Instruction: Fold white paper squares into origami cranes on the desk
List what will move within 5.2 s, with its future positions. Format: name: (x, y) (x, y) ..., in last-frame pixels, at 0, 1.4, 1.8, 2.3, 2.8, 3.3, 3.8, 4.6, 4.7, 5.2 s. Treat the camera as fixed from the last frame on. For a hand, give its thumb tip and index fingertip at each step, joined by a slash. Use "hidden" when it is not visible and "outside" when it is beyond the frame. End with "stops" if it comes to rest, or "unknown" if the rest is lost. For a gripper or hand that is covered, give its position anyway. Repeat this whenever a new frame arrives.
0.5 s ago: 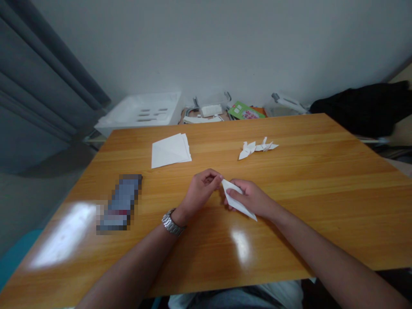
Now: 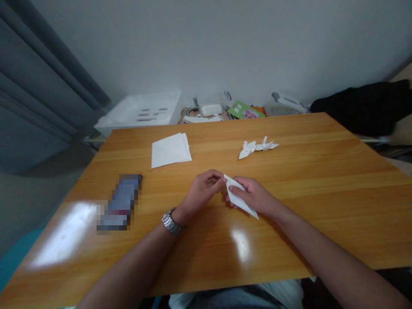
partly folded white origami paper: (239, 195) (240, 197) (240, 197) (239, 196) (235, 187) (233, 186) (229, 177) (226, 175) (226, 175) (225, 180)
left hand: (228, 180)/(225, 182) (226, 178)/(225, 181) (223, 178)/(222, 181) (221, 176)/(223, 179) (221, 174)/(218, 181) (226, 182)/(224, 181) (221, 176)/(218, 176) (227, 181)/(221, 180) (227, 182)/(221, 181) (229, 183)/(225, 175)
right hand: (228, 186)/(227, 190) (227, 189)/(228, 194) (228, 189)/(228, 196) (228, 187)/(229, 193) (228, 186)/(229, 182) (230, 189)/(227, 182) (235, 176)/(236, 176) (229, 185)/(229, 185) (229, 184)/(230, 186) (229, 186)/(234, 191)

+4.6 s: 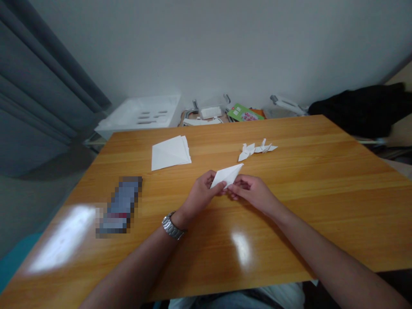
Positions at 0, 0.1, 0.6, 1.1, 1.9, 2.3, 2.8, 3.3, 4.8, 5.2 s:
partly folded white origami paper: (226, 177) (226, 177) (225, 182) (225, 189) (229, 181) (228, 181) stops
left hand: (227, 183)/(221, 182) (227, 184)/(221, 183) (229, 185)/(225, 177) (230, 188)/(226, 188) (225, 187)/(228, 178) (232, 200)/(236, 184) (231, 201)/(236, 183) (231, 200)/(235, 184) (227, 201)/(225, 180) (218, 203)/(214, 181)
right hand: (229, 187)/(229, 188) (229, 186)/(230, 188) (229, 188)/(234, 193) (236, 178)/(235, 178) (237, 173)/(239, 176) (239, 173)/(239, 173) (239, 186)/(232, 173) (245, 182)/(240, 169) (237, 193)/(230, 177) (236, 194)/(230, 177)

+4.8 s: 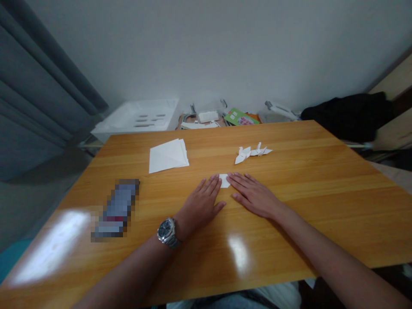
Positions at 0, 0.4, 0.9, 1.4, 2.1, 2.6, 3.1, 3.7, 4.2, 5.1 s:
left hand: (224, 203)/(222, 182) (215, 205)/(212, 183) (209, 197)/(202, 175) (227, 201)/(227, 184) (223, 201)/(225, 183) (216, 199)/(212, 180) (211, 190)/(206, 173) (220, 195)/(222, 181) (219, 196)/(223, 179) (218, 199)/(221, 182)
right hand: (234, 195)/(227, 179) (233, 196)/(227, 179) (232, 196)/(226, 179) (232, 196)/(226, 179) (223, 193)/(222, 174) (223, 192)/(222, 174) (223, 190)/(221, 174) (221, 188)/(219, 175) (221, 190)/(219, 174) (235, 182)/(235, 168)

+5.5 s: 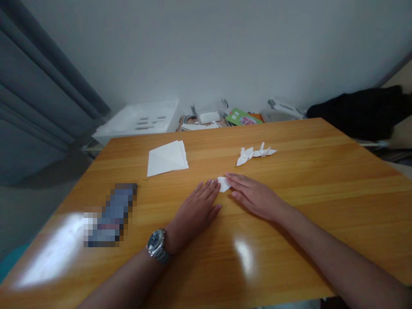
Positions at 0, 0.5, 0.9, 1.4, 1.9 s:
left hand: (220, 206)/(222, 186) (220, 208)/(226, 190) (219, 201)/(222, 187) (220, 200)/(225, 192) (221, 198)/(224, 192)
right hand: (233, 193)/(226, 180) (234, 201)/(226, 183) (234, 197)/(225, 184) (229, 196)/(223, 194) (229, 195)/(225, 196)

